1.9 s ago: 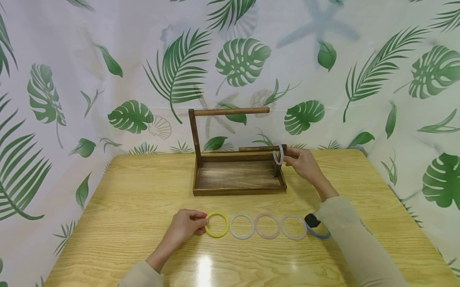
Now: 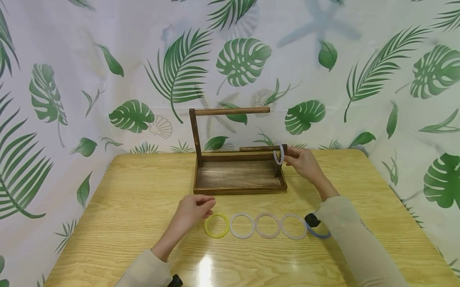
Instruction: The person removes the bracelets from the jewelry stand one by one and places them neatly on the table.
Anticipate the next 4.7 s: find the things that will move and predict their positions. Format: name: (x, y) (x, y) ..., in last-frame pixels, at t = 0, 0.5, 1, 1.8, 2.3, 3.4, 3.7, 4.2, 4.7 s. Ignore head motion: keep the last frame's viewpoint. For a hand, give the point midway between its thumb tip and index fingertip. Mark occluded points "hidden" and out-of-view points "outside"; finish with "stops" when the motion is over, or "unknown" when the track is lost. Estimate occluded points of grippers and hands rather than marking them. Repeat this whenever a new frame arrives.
left hand: (223, 196) (238, 186) (253, 176) (267, 165) (275, 162) (285, 157) (286, 157) (287, 159) (282, 158)

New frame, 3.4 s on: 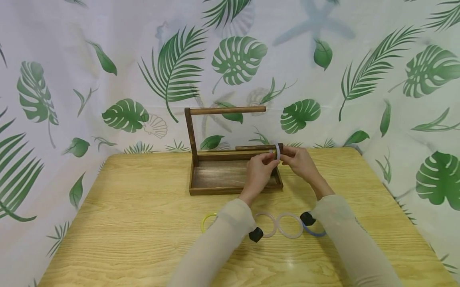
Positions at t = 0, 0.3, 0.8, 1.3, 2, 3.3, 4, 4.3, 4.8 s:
pale lavender bangle bracelet: (277, 153) (277, 153) (276, 153) (274, 151) (259, 154) (234, 157) (219, 159) (214, 161) (208, 169)
left hand: (281, 156) (282, 156) (283, 158) (278, 157) (264, 158) (239, 158) (222, 161) (217, 163) (211, 170)

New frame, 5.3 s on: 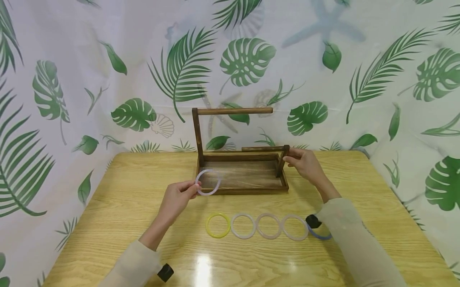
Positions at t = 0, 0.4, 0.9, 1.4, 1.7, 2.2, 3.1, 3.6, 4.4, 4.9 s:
pale lavender bangle bracelet: (208, 182) (199, 196) (194, 206) (190, 213) (188, 217) (188, 220) (190, 224) stops
left hand: (211, 181) (202, 193) (196, 201) (192, 208) (191, 212) stops

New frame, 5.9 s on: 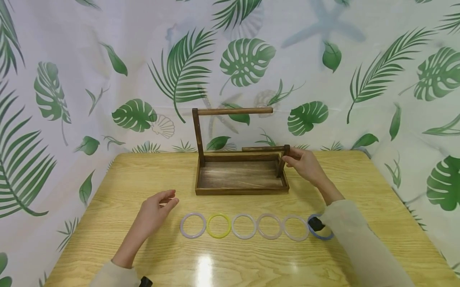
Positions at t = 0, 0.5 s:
left hand: (188, 190) (181, 176)

